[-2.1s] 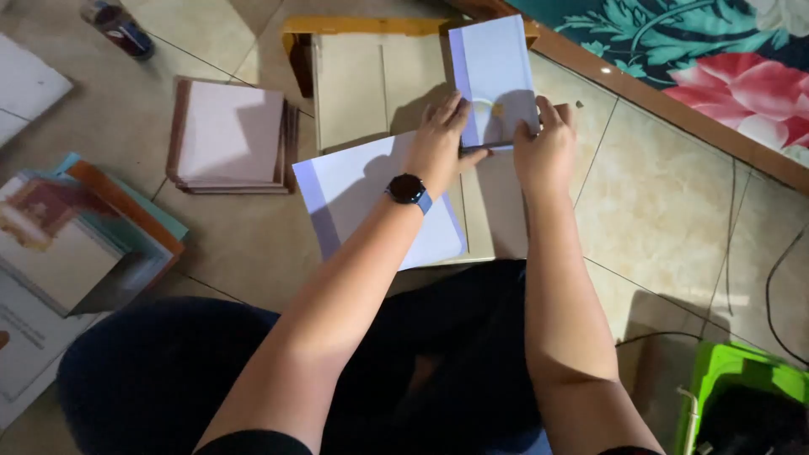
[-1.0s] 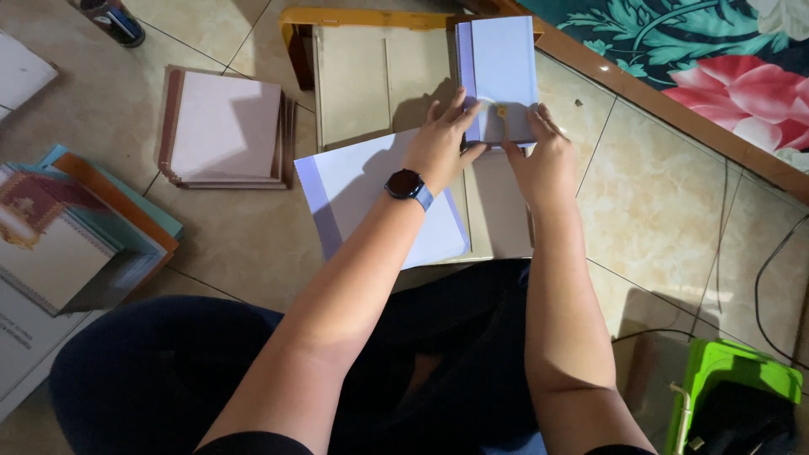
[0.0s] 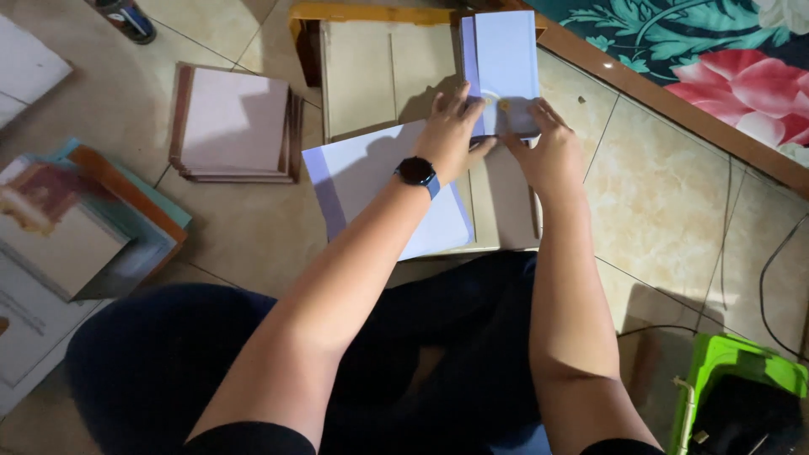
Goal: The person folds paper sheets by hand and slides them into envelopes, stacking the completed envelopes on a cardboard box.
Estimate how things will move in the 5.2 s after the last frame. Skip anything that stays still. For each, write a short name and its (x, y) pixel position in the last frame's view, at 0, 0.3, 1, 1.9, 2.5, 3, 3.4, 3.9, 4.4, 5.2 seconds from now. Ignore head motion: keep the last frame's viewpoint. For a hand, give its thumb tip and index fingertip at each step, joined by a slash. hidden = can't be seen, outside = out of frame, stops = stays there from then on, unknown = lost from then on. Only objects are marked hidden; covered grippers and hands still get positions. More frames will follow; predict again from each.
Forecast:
lavender folding card: (383, 192) (383, 192) (375, 199) (373, 204) (361, 204) (363, 206) (356, 209) (358, 212) (350, 213) (342, 182)
left hand: (490, 139)/(482, 101) (433, 176)/(430, 146) (394, 221)/(381, 181) (384, 201)/(390, 199) (364, 197)/(355, 159) (362, 196)/(352, 156) (359, 197)/(354, 160) (377, 223)/(390, 182) (344, 215)/(330, 149) (304, 159)/(290, 162)
right hand: (508, 140)/(531, 109) (520, 128)/(572, 79) (427, 208)/(449, 182) (414, 215)/(422, 185) (388, 237)/(373, 206) (374, 173)/(353, 140) (393, 246)/(396, 194) (429, 220)/(438, 172) (418, 224)/(425, 178) (418, 224)/(420, 183)

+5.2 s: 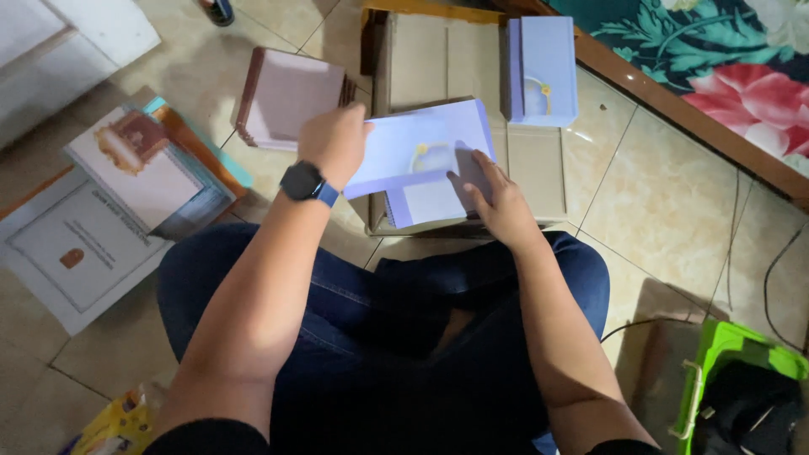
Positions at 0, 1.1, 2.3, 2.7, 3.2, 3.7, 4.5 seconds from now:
lavender folding card: (402, 149) (556, 65) (548, 67) stops
lavender folding card: (436, 192) (436, 192) (436, 192) (436, 192) (441, 157) stops
left hand: (369, 128)/(356, 129) (538, 114)/(531, 83) (532, 129)/(522, 90) (454, 180)/(458, 163) (462, 196)/(452, 153) (454, 198)/(442, 164) (454, 196)/(441, 166)
right hand: (468, 189)/(474, 154) (588, 105)/(591, 85) (571, 115)/(563, 87) (589, 101)/(608, 73) (489, 183)/(505, 162) (501, 181)/(496, 165) (508, 169)/(499, 168)

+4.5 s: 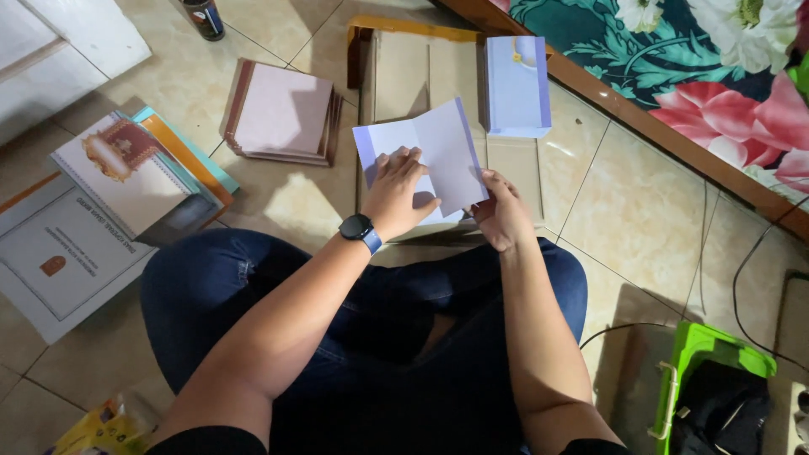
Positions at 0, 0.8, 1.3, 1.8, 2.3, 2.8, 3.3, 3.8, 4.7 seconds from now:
lavender folding card: (423, 164) (426, 161) (417, 165) (416, 165) (427, 164) (409, 174) (406, 177) (405, 176) (396, 190)
left hand: (439, 201)/(426, 173) (438, 196)/(426, 174) (439, 175)/(432, 180) (445, 181)/(436, 187) (434, 186)/(434, 175) (398, 184)/(399, 146) (393, 172)/(387, 139) (397, 175)/(386, 137) (402, 183)/(419, 148)
right hand: (489, 175)/(481, 175) (473, 173)/(464, 165) (446, 191)/(438, 168) (442, 193)/(439, 169) (471, 178)/(481, 152) (431, 203)/(416, 175) (417, 159)/(399, 128) (417, 157)/(400, 127) (449, 214)/(474, 151)

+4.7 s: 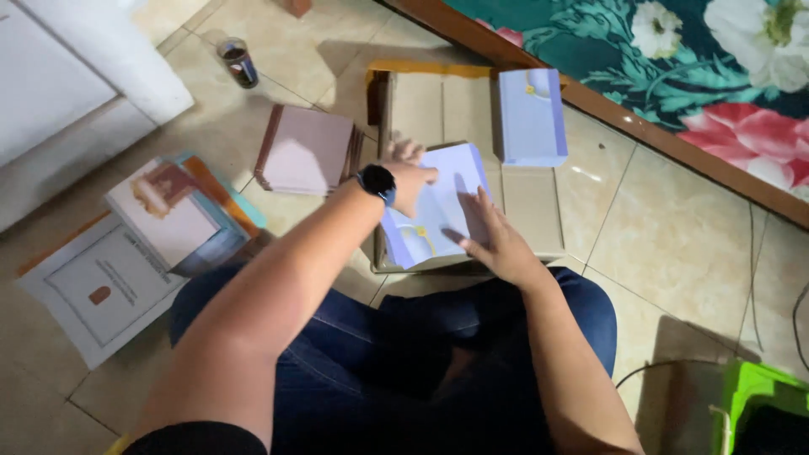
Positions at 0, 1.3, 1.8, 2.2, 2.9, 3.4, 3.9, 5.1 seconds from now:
lavender folding card: (407, 221) (463, 117) (540, 119) (530, 121) stops
left hand: (413, 215)/(430, 180) (441, 175)/(438, 169) (523, 151)/(510, 108) (520, 174)/(503, 136) (518, 173)/(502, 137) (525, 175)/(506, 138) (455, 219)/(445, 181) (457, 226)/(438, 184)
right hand: (454, 248)/(479, 185) (505, 220)/(505, 176) (571, 146)/(585, 128) (550, 158)/(565, 141) (535, 158)/(556, 132) (539, 157)/(557, 130) (487, 197)/(496, 185) (479, 223)/(492, 199)

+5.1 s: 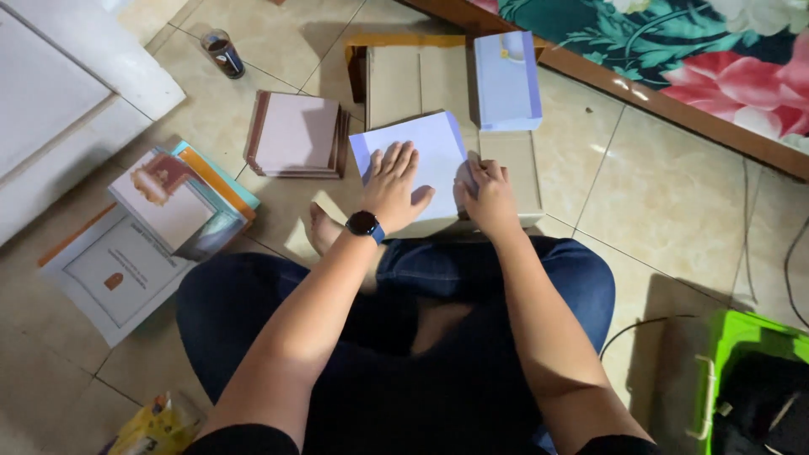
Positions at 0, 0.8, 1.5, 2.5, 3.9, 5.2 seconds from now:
lavender folding card: (415, 169) (396, 150) (389, 157) (370, 161) (383, 193) (358, 206)
left hand: (433, 191)/(415, 152) (422, 197)/(427, 160) (374, 158)/(359, 131) (392, 177)/(383, 140) (387, 228)/(420, 176) (355, 215)/(340, 181)
right hand: (458, 189)/(470, 165) (452, 191)/(464, 167) (413, 202)/(405, 190) (416, 209)/(401, 175) (426, 185)/(432, 159) (422, 193)/(430, 161)

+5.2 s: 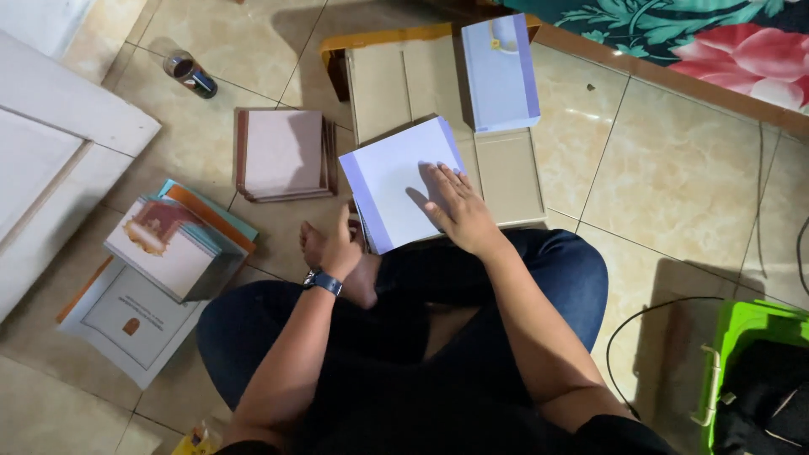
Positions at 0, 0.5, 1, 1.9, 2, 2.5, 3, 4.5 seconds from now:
lavender folding card: (359, 230) (376, 232) (348, 224) (495, 72) (495, 66) (493, 72) (494, 75) hidden
stack of folded lavender cards: (501, 75) (501, 75) (501, 75) (501, 75) (501, 75) (501, 75) (494, 75) (514, 87)
left hand: (359, 233)/(337, 197) (371, 210)/(355, 194) (339, 203)/(322, 178) (500, 135)/(480, 92) (498, 131)/(479, 94) (491, 124)/(474, 102) (498, 81)/(458, 74) (485, 117)/(466, 83)
right hand: (424, 207)/(428, 169) (372, 267)/(367, 215) (385, 250)/(382, 229) (525, 106)/(537, 85) (523, 105)/(538, 81) (535, 99)/(537, 97) (511, 101)/(525, 93) (512, 130)/(511, 122)

